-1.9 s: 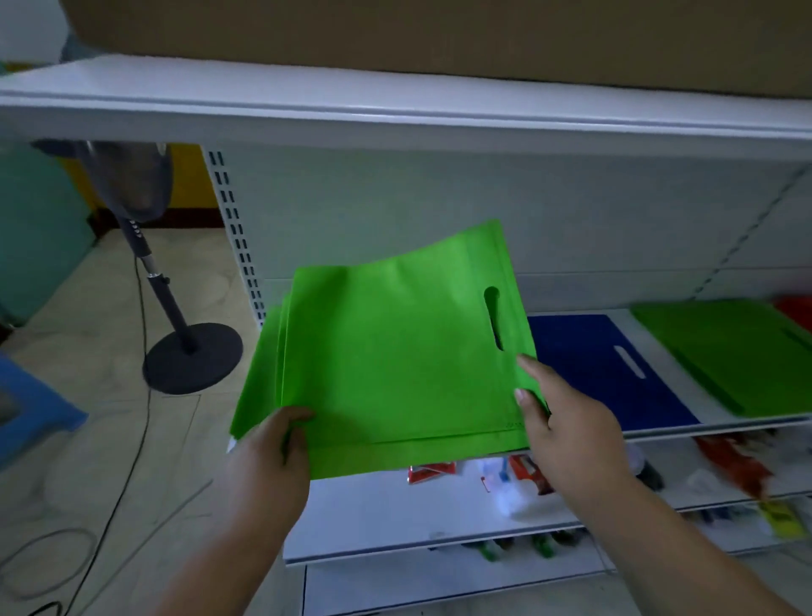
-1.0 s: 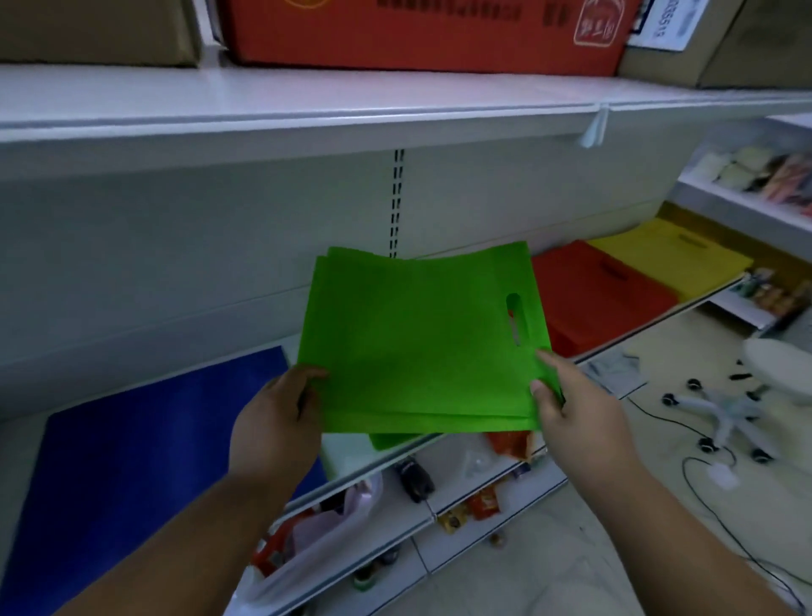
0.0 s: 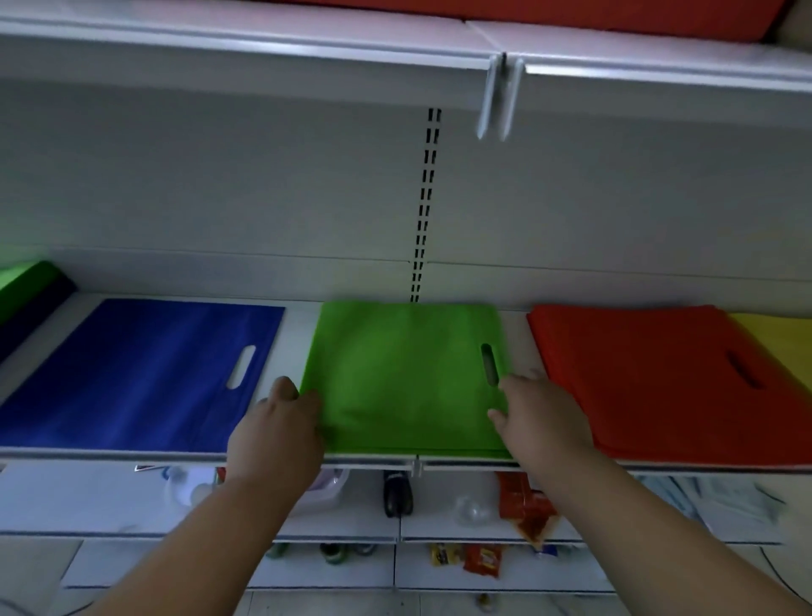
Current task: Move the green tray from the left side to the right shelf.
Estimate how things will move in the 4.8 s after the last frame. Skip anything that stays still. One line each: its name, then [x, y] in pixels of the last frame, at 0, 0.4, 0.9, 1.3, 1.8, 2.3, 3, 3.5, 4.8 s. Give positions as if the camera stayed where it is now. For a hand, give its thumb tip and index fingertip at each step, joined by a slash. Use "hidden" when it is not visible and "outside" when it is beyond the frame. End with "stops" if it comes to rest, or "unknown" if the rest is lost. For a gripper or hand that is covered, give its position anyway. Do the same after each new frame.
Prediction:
green tote bags with cut-out handle: [406, 377] [461, 347] [461, 347] [461, 347] [461, 347] [461, 347] [461, 347] hidden hidden
green tote bags with cut-out handle: [18, 282] [18, 282] [18, 282] [18, 282] [18, 282] [16, 357] [39, 334] [329, 344] [404, 376]
left hand: [312, 418]/[314, 410] [116, 457]/[122, 431] outside outside outside outside outside [38, 395]/[72, 375] [313, 421]/[316, 409]
right hand: [491, 404]/[501, 390] [210, 355]/[243, 319] outside outside outside outside outside [242, 496]/[288, 427] [499, 411]/[510, 400]

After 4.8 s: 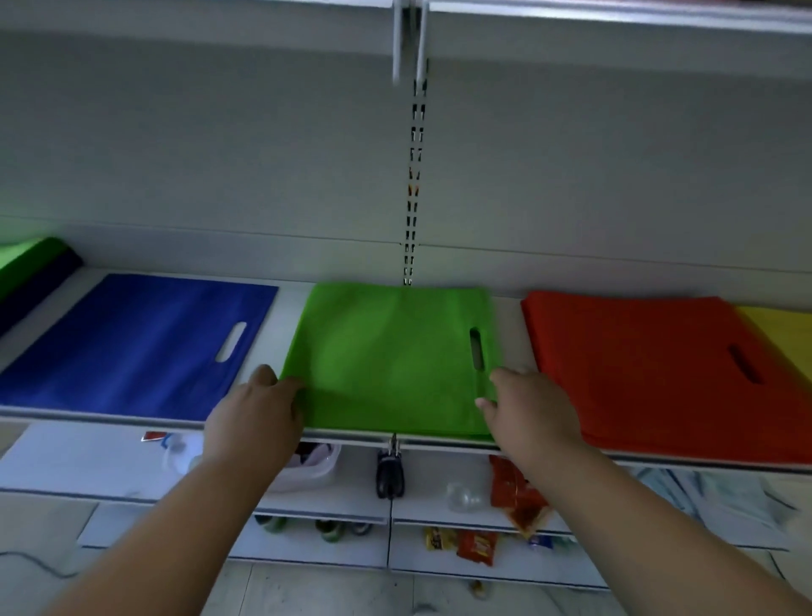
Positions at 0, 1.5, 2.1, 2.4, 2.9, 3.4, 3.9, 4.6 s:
green tote bags with cut-out handle: [393, 358] hidden outside outside outside outside outside hidden
green tote bags with cut-out handle: [23, 260] [23, 260] outside outside [7, 300] [277, 303] [392, 326] [392, 358]
left hand: [293, 395]/[298, 385] outside outside outside outside [53, 341]/[89, 322] [255, 348]/[275, 338] [289, 399]/[292, 390]
right hand: [478, 393]/[492, 384] outside outside outside outside [269, 387]/[309, 343] [472, 378]/[489, 347] [469, 386]/[485, 371]

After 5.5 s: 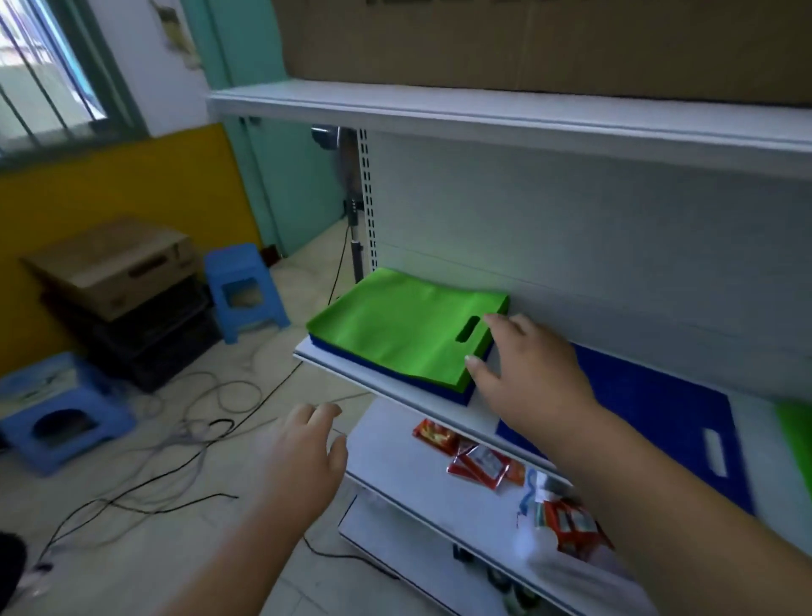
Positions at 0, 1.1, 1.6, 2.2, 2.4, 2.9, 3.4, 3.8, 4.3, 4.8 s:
green tote bags with cut-out handle: [406, 325] [406, 325] [396, 330] [403, 339] [472, 335] outside outside outside outside outside
left hand: [337, 442]/[335, 423] [313, 326]/[320, 320] [304, 316]/[310, 311] [304, 333]/[315, 332] [360, 339]/[374, 332] [714, 451]/[737, 441] outside outside outside [488, 539]/[466, 504]
right hand: [468, 350]/[485, 310] [425, 343]/[453, 348] [415, 348]/[444, 353] [434, 354]/[449, 329] [523, 383]/[542, 354] outside outside outside outside [677, 466]/[675, 410]

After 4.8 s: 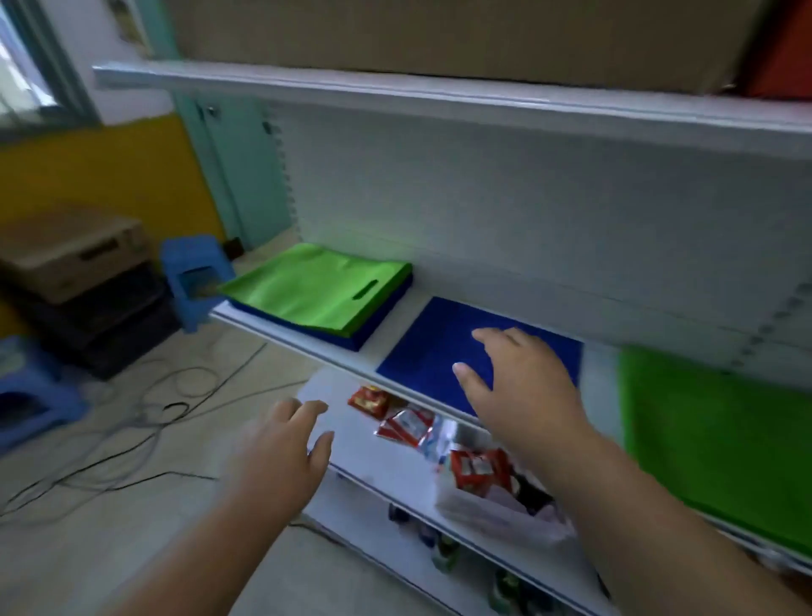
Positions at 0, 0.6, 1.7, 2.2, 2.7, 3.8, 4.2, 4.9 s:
green tote bags with cut-out handle: [317, 287] [317, 287] [322, 306] [321, 314] [558, 347] [727, 450] [725, 449] [637, 392]
left hand: [327, 432]/[323, 414] [205, 342]/[209, 339] [208, 283]/[208, 281] [207, 311]/[223, 302] [424, 355]/[450, 336] [663, 453]/[658, 445] [639, 477]/[636, 460] [248, 394]/[248, 377]
right hand: [457, 359]/[474, 324] [317, 283]/[339, 268] [319, 316]/[345, 311] [334, 308]/[348, 290] [655, 419]/[682, 387] outside outside [361, 311]/[378, 283]

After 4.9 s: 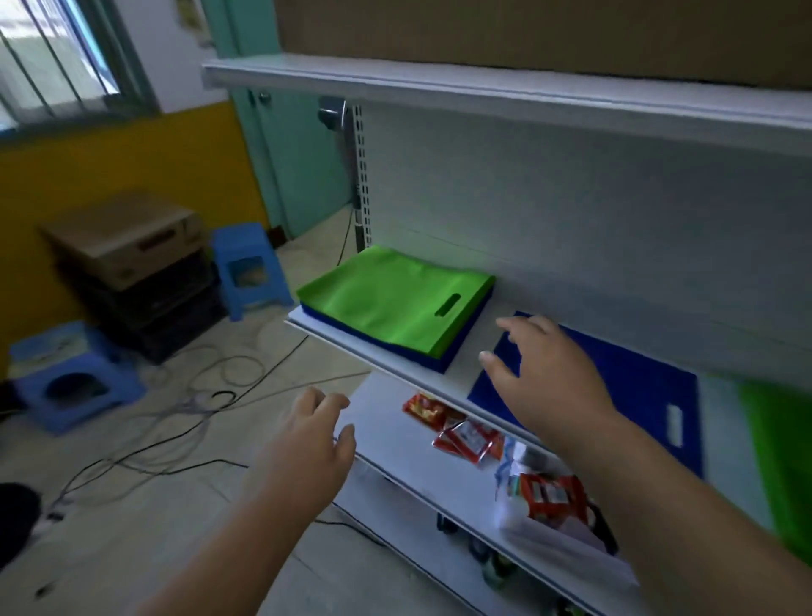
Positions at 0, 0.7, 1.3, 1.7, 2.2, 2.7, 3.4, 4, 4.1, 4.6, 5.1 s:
green tote bags with cut-out handle: [393, 298] [393, 298] [401, 322] [400, 334] [615, 362] outside outside outside stops
left hand: [346, 425]/[344, 405] [298, 308]/[300, 293] [281, 286]/[284, 291] [280, 313]/[290, 307] [465, 367]/[497, 347] [733, 436]/[769, 419] outside [786, 542]/[775, 506] [713, 514]/[702, 477] [317, 414]/[315, 390] [300, 329]/[302, 312]
right hand: [484, 347]/[496, 313] [412, 306]/[435, 299] [393, 329]/[409, 334] [405, 346]/[417, 322] [731, 482]/[768, 445] outside outside outside outside [468, 356]/[483, 318] [420, 301]/[439, 288]

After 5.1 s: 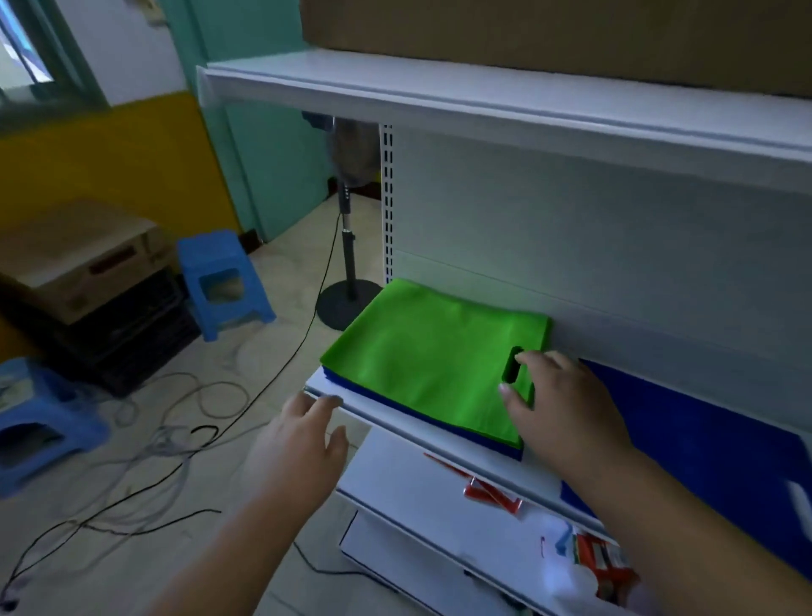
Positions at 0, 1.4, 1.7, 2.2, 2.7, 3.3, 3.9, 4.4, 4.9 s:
green tote bags with cut-out handle: [434, 356] [482, 371] [734, 440] outside outside outside outside stops
left hand: [339, 423]/[337, 395] [350, 401]/[371, 388] [580, 475]/[608, 452] outside outside outside outside/[455, 598] [338, 464]/[333, 440] [326, 383]/[326, 358]
right hand: [503, 384]/[521, 361] [569, 451]/[582, 409] outside outside outside outside [741, 550]/[727, 463] [514, 382]/[531, 354] [493, 423]/[521, 412]

